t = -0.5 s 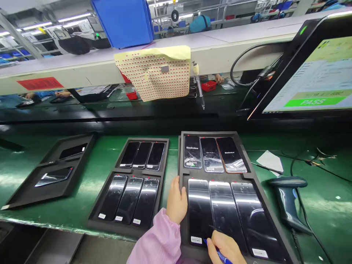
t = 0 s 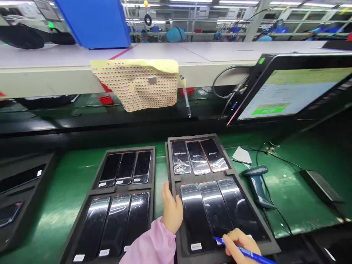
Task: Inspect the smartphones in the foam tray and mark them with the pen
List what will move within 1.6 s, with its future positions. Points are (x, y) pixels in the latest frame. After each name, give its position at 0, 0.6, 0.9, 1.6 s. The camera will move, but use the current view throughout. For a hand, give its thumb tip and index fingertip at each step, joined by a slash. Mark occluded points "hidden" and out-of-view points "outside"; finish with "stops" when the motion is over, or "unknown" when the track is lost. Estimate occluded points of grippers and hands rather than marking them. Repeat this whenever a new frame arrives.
blue pen: (245, 252) (263, 254) (262, 252) (301, 252)
right hand: (224, 234)/(231, 252) (236, 230)/(248, 251) (236, 229)/(249, 249) (270, 223)/(284, 244)

